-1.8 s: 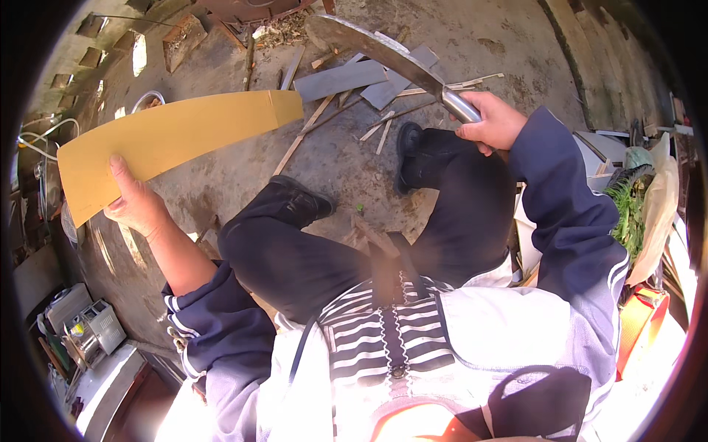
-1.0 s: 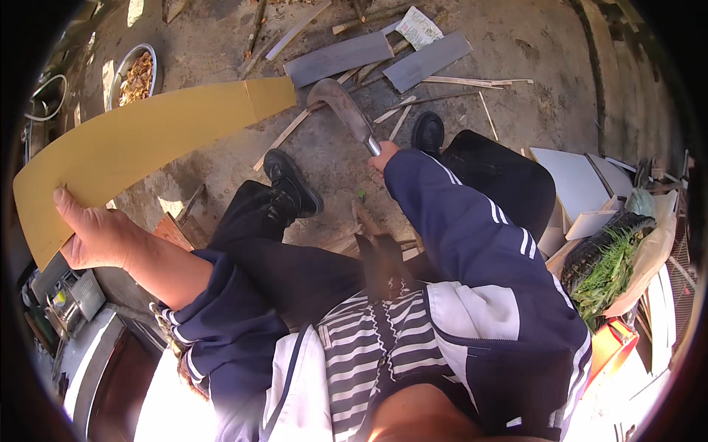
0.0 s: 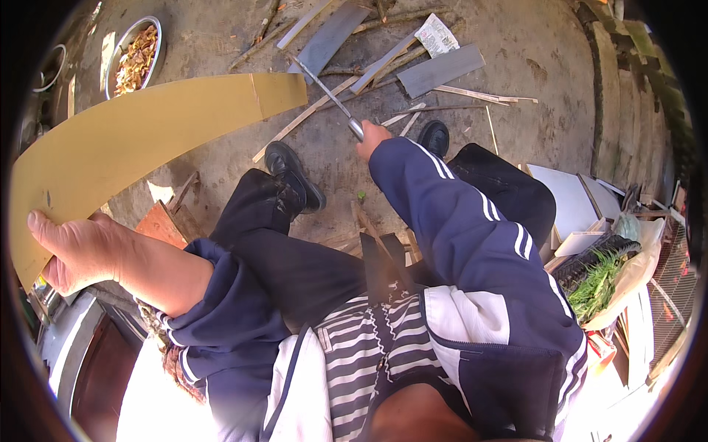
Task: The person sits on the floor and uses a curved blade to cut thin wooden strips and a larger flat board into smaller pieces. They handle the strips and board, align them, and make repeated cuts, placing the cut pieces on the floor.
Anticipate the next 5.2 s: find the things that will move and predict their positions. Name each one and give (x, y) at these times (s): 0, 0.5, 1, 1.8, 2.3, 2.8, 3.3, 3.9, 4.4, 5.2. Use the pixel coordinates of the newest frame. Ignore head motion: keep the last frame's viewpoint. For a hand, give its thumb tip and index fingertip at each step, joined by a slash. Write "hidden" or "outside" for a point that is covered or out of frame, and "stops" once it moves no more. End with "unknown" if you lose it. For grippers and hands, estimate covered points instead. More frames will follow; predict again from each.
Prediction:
curved billhook knife: (334, 99) (315, 45) (327, 111) (370, 80) (384, 82) (372, 63) (346, 115) (366, 77) (323, 154) (322, 158)
long yellow board: (133, 130) (121, 135) (138, 118) (163, 97) (204, 122) (198, 100) (197, 90) (181, 81) (166, 103) (178, 99)
short yellow and grey board piece: (329, 40) (301, 46) (249, 80) (247, 105) stops
short grey board piece: hidden hidden hidden hidden (324, 117) (298, 98) (322, 151) (301, 135) (290, 133) (326, 109)
right hand: (358, 142)/(363, 130) (318, 101)/(327, 81) (354, 152)/(357, 144) (384, 151)/(387, 144) (393, 153)/(396, 145) (387, 148)/(388, 128) (373, 165)/(375, 157) (398, 156)/(395, 143) (399, 174)/(397, 162) (394, 145)/(391, 141)

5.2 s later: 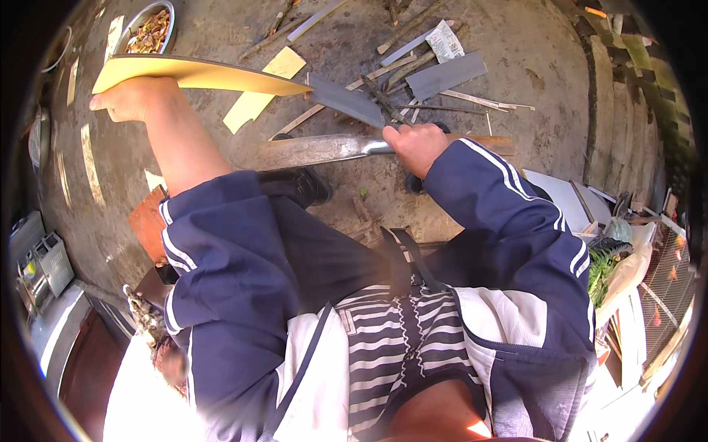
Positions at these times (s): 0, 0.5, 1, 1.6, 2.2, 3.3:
curved billhook knife: (337, 148) (369, 116) (388, 120) (344, 135) (399, 96) (347, 106)
long yellow board: (201, 74) (220, 64) (230, 75) (241, 75) (254, 93) (210, 127)
short grey board piece: (346, 101) (350, 99) (335, 117) stops
left hand: (90, 108)/(115, 75) (121, 71)/(145, 42) (134, 75)/(163, 61) (187, 52)/(197, 51) (229, 76)/(219, 74) (166, 130)/(160, 139)
right hand: (407, 140)/(405, 136) (429, 136)/(426, 130) (435, 160)/(432, 152) (377, 177)/(381, 171) (428, 162)/(434, 154) (349, 145)/(355, 140)

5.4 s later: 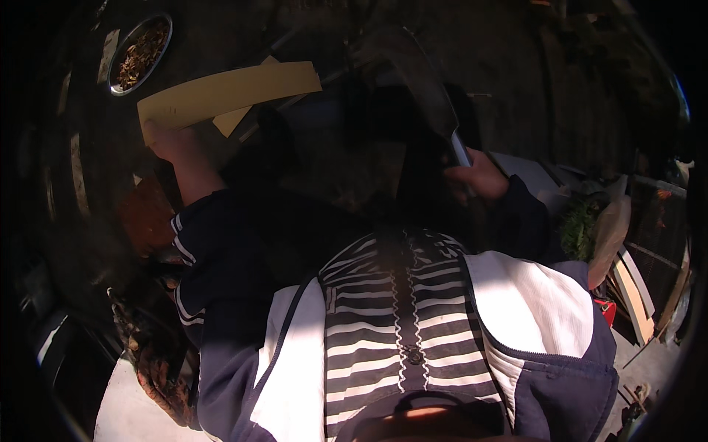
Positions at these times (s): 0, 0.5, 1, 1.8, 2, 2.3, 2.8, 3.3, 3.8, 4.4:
curved billhook knife: (437, 110) (440, 118) (486, 130) (431, 78) (411, 66) (400, 52) (418, 74) (455, 103) hidden hidden
long yellow board: (227, 92) (275, 73) (297, 80) (277, 109) (275, 105) (281, 94) stops
left hand: (161, 114)/(149, 117) (241, 84)/(240, 85) (271, 92)/(268, 98) (259, 133)/(255, 137) (254, 131)/(250, 135) (291, 57)/(293, 61) (302, 61)/(300, 61) (299, 133)/(298, 126) (298, 133)/(298, 125) (298, 144)/(294, 137)
right hand: (445, 173)/(444, 161) (443, 198)/(443, 182) (469, 222)/(472, 199) (444, 159)/(444, 144) (427, 138)/(428, 125) (416, 110)/(421, 102) (438, 140)/(438, 130) (472, 173)/(470, 154) (473, 206)/(478, 191) (462, 194)/(469, 186)

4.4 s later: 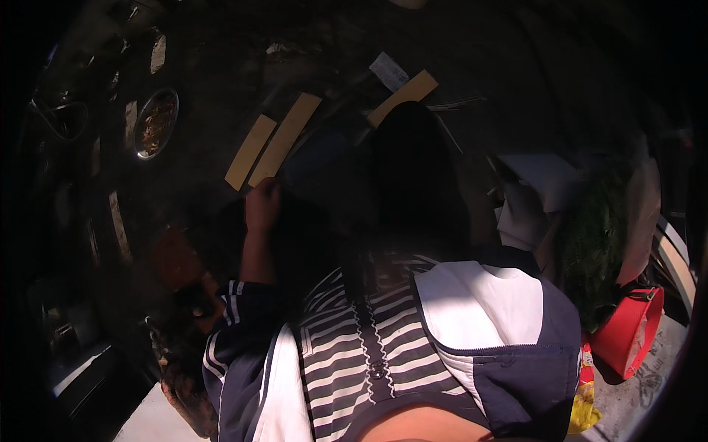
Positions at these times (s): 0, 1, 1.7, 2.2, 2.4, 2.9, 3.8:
rusty metal stove door: hidden (263, 13) (267, 15) (278, 13) (278, 13) (269, 12) (236, 61)
left hand: (278, 184)/(276, 179) (290, 132)/(290, 129) (306, 102)/(307, 99) (302, 105)/(303, 101) (301, 105)/(303, 101) (294, 103)/(297, 99) (290, 103)/(294, 99)
right hand: (469, 206)/(476, 196) (348, 16)/(343, 9) (306, 5)/(303, 4) outside outside (294, 32)/(286, 20) (369, 142)/(361, 131)

